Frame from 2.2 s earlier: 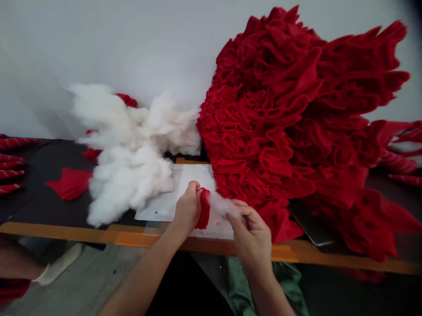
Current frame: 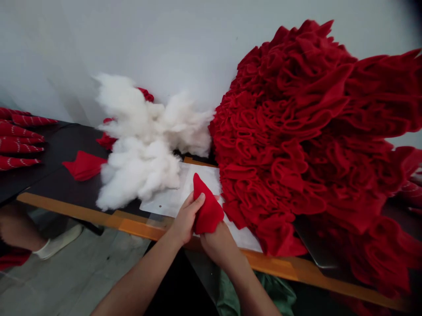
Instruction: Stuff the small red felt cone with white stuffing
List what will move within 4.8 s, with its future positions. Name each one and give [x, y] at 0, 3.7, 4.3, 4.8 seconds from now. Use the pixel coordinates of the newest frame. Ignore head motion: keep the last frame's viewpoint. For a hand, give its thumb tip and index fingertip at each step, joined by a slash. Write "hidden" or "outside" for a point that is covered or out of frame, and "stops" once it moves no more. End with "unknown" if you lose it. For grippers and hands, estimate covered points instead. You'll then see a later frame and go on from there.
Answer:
small red felt cone: [207, 207] [210, 234] [208, 231] [207, 218]
right hand: [200, 218]/[193, 200] [198, 248]/[191, 221] [199, 246]/[191, 220] [208, 244]/[201, 225]

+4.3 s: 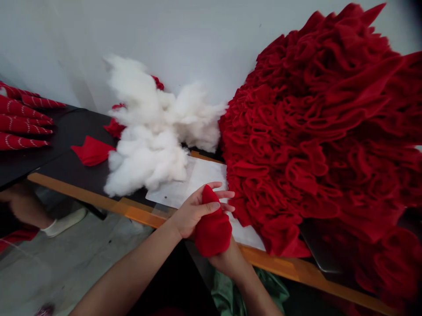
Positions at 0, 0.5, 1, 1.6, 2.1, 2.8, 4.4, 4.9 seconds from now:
small red felt cone: [212, 225] [212, 213] [211, 200] [203, 206] [203, 206] [203, 206] [211, 190] [206, 189]
tuft of white stuffing: hidden hidden hidden [165, 148] [197, 137] [203, 148] [222, 235] hidden
left hand: [221, 206]/[221, 186] [199, 176]/[198, 178] [197, 178]/[195, 176] [169, 165]/[161, 133] [164, 156]/[166, 147] unknown
right hand: [204, 239]/[198, 213] [214, 238]/[208, 219] [224, 204]/[216, 203] [161, 154]/[156, 147] [198, 127]/[199, 128] [203, 150]/[204, 143] [221, 203]/[222, 211] [211, 198]/[206, 192]

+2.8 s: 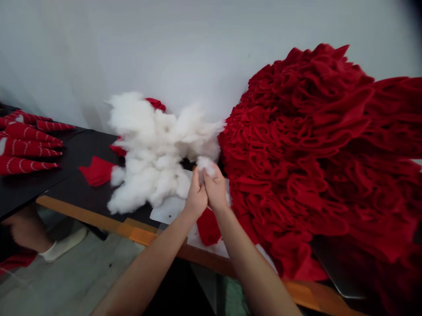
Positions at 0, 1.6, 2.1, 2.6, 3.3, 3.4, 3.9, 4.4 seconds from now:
small red felt cone: [208, 227] [216, 207] [211, 207] [208, 205] [201, 204] [198, 201] [208, 207] [217, 209]
tuft of white stuffing: [206, 167] [231, 258] hidden hidden [215, 221] [214, 217] [217, 229] [226, 223]
right hand: [206, 169]/[206, 162] [227, 223]/[229, 231] [216, 217]/[211, 211] [213, 219]/[205, 205] [222, 222]/[214, 207] [221, 228]/[221, 210] [225, 227]/[219, 222] [225, 223]/[226, 215]

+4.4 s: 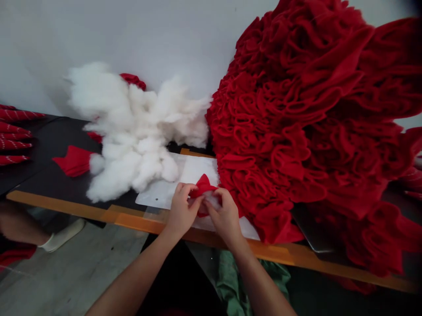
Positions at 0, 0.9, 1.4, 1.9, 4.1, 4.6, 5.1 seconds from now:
small red felt cone: [203, 189] [193, 186] [199, 191] [203, 194] [194, 204] [199, 203] [201, 202]
left hand: [204, 198]/[201, 191] [188, 179]/[195, 177] [207, 197]/[193, 177] [199, 188]/[199, 176] [197, 195]/[189, 173] [199, 196]/[194, 175] [196, 190]/[195, 176]
right hand: [209, 201]/[210, 193] [202, 215]/[191, 203] [195, 206]/[188, 192] [200, 204]/[193, 198] unknown

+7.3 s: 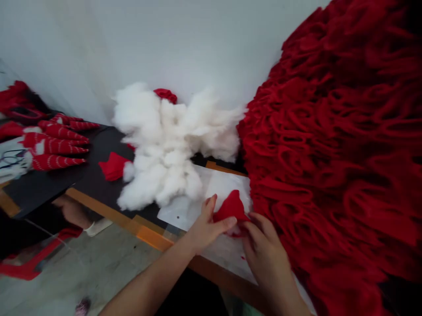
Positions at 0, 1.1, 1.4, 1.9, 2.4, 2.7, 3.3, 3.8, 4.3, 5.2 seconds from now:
small red felt cone: [232, 212] [219, 210] [227, 208] [228, 200] [229, 198] [233, 210] [226, 205] [228, 210] [231, 216] [226, 220]
tuft of white stuffing: hidden [272, 240] [219, 240] [234, 226] [233, 219] [230, 219] [225, 217] [228, 221] [229, 234] [233, 226]
right hand: [251, 229]/[242, 220] [269, 248]/[263, 211] [235, 256]/[220, 232] [236, 230]/[238, 207] [230, 224]/[236, 210] [239, 226]/[242, 214] [232, 226]/[237, 208] [238, 228]/[243, 217] [244, 229]/[248, 223] [238, 233]/[245, 221]

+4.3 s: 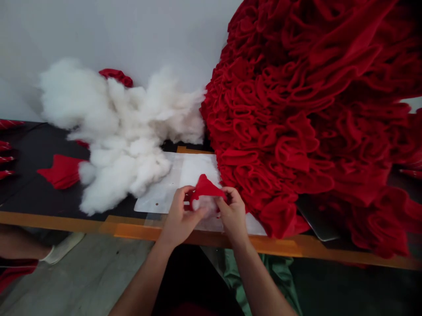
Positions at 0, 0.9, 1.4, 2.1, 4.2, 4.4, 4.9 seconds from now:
small red felt cone: [205, 189] [201, 192] [185, 190] [189, 196] [189, 205] stops
left hand: [199, 205]/[195, 191] [193, 201]/[187, 202] [174, 183]/[183, 180] [191, 202]/[184, 176] [188, 209]/[182, 181] [180, 203]/[177, 179] [183, 207]/[180, 180]
right hand: [216, 196]/[218, 191] [212, 200]/[216, 189] [202, 209]/[210, 190] [205, 212]/[197, 196] [192, 219]/[187, 197] [194, 223]/[184, 205] [193, 225]/[181, 205]

